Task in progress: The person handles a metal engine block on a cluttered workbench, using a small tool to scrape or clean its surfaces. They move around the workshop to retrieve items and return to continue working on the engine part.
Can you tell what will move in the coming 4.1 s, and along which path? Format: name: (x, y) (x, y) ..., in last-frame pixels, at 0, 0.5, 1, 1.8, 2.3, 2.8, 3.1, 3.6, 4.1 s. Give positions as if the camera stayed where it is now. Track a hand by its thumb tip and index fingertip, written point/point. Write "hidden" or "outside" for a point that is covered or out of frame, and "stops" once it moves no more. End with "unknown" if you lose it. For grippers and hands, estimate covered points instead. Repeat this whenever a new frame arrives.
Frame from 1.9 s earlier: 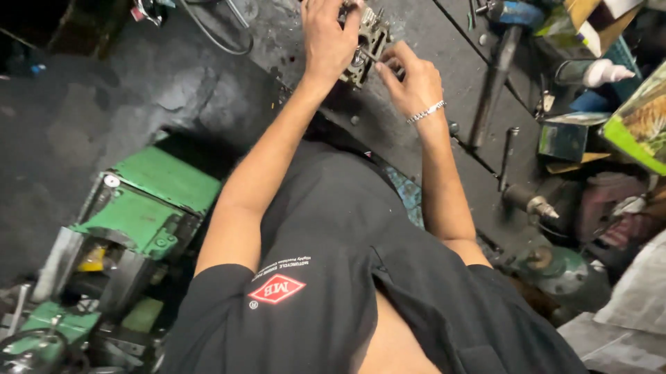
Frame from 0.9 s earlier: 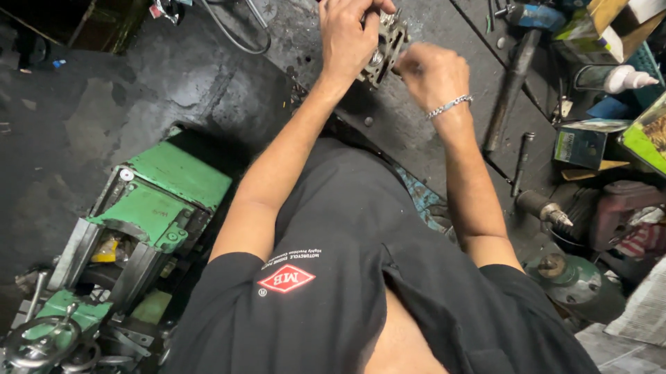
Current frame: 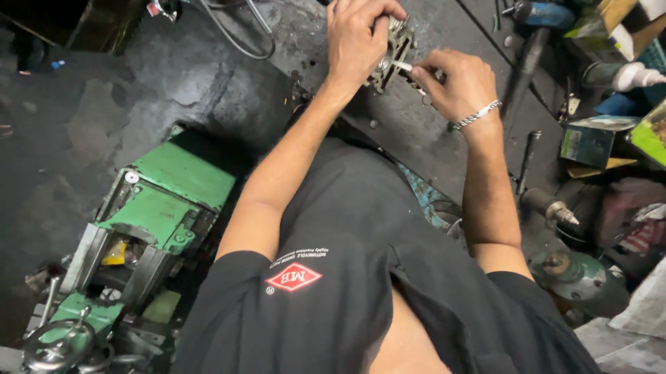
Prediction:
silver metal engine cylinder head: (393, 52) (392, 52) (387, 49) (351, 32) (352, 32) (358, 41) (371, 41) stops
thin metal scraper blade: (408, 69) (408, 53) (452, 31) hidden hidden (407, 62) (407, 65) (402, 72) (392, 56)
left hand: (384, 14)/(395, 15) (384, 17)/(396, 19) (375, 9)/(376, 4) outside outside outside (369, 11)/outside (369, 11)/outside (375, 12)/outside
right hand: (412, 72)/(420, 69) (419, 61)/(425, 59) (454, 36)/(458, 32) (393, 36)/(393, 23) (401, 38)/(397, 34) (413, 64)/(419, 53) (414, 69)/(418, 60) (405, 72)/(410, 67) (399, 61)/(404, 55)

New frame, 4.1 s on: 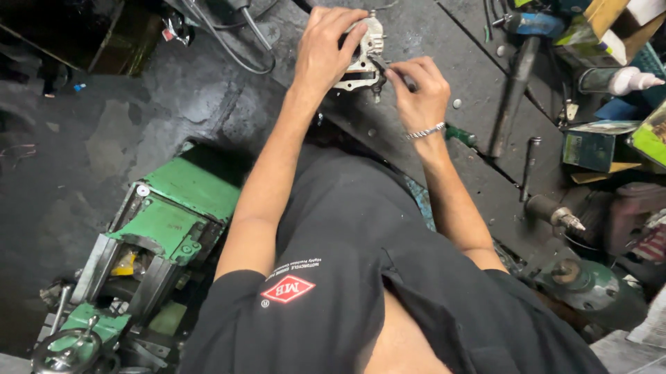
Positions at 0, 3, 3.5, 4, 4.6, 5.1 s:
thin metal scraper blade: (383, 66) (397, 72) (397, 67) (415, 37) (393, 61) (389, 52)
right hand: (390, 71)/(394, 65) (405, 78)/(408, 66) (408, 73)/(410, 66) (424, 51)/(421, 45) (401, 67)/(402, 55) (398, 53)/(401, 49)

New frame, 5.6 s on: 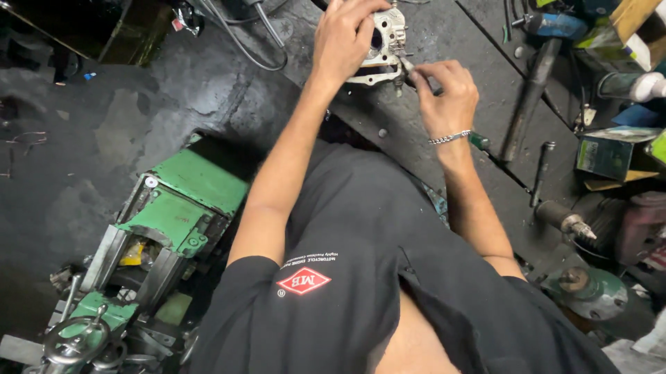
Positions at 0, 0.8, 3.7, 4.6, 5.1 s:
thin metal scraper blade: (410, 69) (418, 53) (404, 84) (414, 54) (405, 57)
left hand: (370, 14)/(383, 6) (374, 15)/(372, 17) (369, 7)/(362, 9) unknown
right hand: (418, 73)/(421, 68) (431, 60)/(432, 54) (414, 88)/(412, 78) (425, 58)/(425, 51) (420, 57)/(416, 51)

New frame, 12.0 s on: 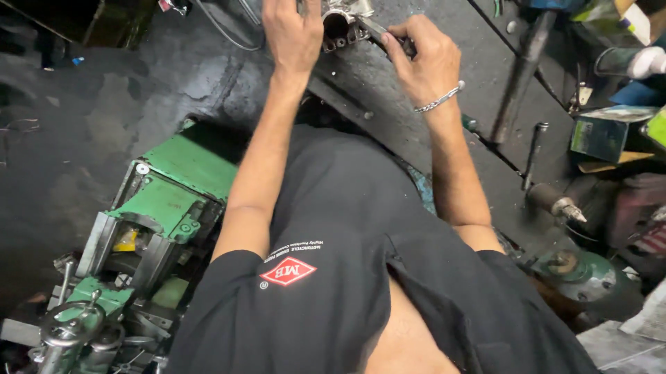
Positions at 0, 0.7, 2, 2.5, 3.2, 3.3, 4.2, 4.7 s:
silver metal engine cylinder head: hidden (346, 9) (356, 17) (356, 14) (359, 11) (358, 11) (361, 4) (378, 7)
thin metal scraper blade: (378, 32) (367, 29) (381, 15) (364, 24) (412, 7) (391, 28) (385, 53) (391, 53)
right hand: (385, 35)/(395, 35) (380, 26)/(392, 27) (379, 17)/(392, 18) (373, 20)/(389, 22) (419, 15)/(430, 17) (407, 26)/(421, 29) (396, 56)/(402, 60) (400, 59)/(410, 61)

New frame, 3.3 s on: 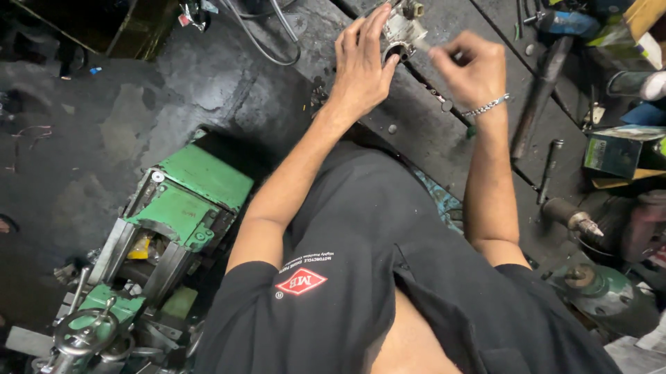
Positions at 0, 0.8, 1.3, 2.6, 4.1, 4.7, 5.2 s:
silver metal engine cylinder head: (401, 31) (401, 25) (418, 28) (414, 26) (412, 14) stops
thin metal scraper blade: (427, 48) (421, 70) (428, 71) (427, 59) (429, 56) (442, 49) (429, 44)
left hand: (396, 60)/(383, 12) (393, 71)/outside (415, 72)/outside (413, 65)/outside (421, 50)/outside (422, 48)/outside (414, 46)/outside
right hand: (443, 47)/(455, 49) (433, 73)/(438, 77) (437, 77)/(446, 78) (432, 60)/(439, 71) (437, 55)/(446, 62) (453, 52)/(463, 58) (436, 47)/(447, 50)

